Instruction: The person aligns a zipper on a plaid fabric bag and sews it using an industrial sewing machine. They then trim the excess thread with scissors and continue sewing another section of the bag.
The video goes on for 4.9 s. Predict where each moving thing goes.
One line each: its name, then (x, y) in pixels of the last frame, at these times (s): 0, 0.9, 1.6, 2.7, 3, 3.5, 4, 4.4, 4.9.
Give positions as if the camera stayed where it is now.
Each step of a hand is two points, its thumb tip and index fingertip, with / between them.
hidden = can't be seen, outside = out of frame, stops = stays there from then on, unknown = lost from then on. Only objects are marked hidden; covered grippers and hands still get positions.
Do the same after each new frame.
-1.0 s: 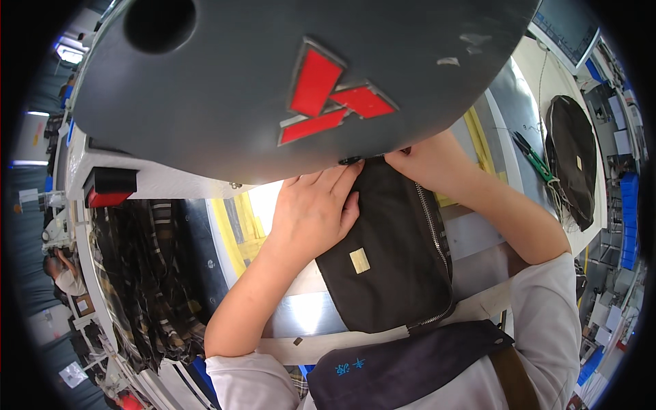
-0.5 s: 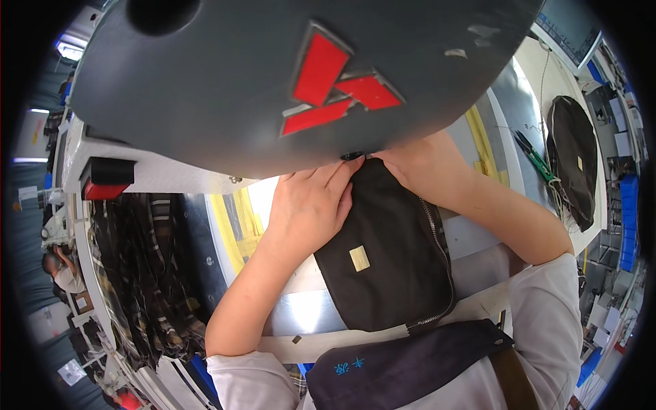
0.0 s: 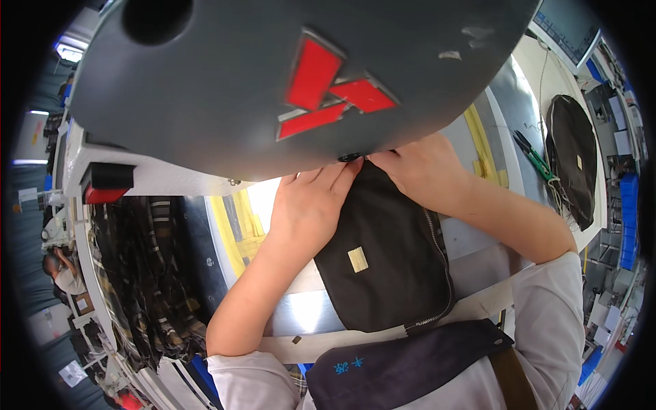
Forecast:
black zippered fabric bag with gold label: (385, 248) (385, 249) (384, 248) (383, 249) (383, 248) (383, 249) (393, 284) (397, 294) (395, 300)
left hand: (331, 184)/(354, 161) (332, 186)/(356, 159) (334, 185)/(356, 158) (334, 184)/(355, 158) (334, 183)/(357, 157) (350, 165)/(343, 158) (357, 218)/(364, 220) (361, 237)/(366, 239) (353, 241)/(351, 235)
right hand: (387, 163)/(383, 154) (396, 178)/(380, 153) (403, 179)/(382, 155) (401, 180)/(380, 155) (401, 180)/(380, 155) (397, 169)/(392, 150) (404, 220)/(394, 206) (400, 236)/(393, 238) (398, 245)/(392, 246)

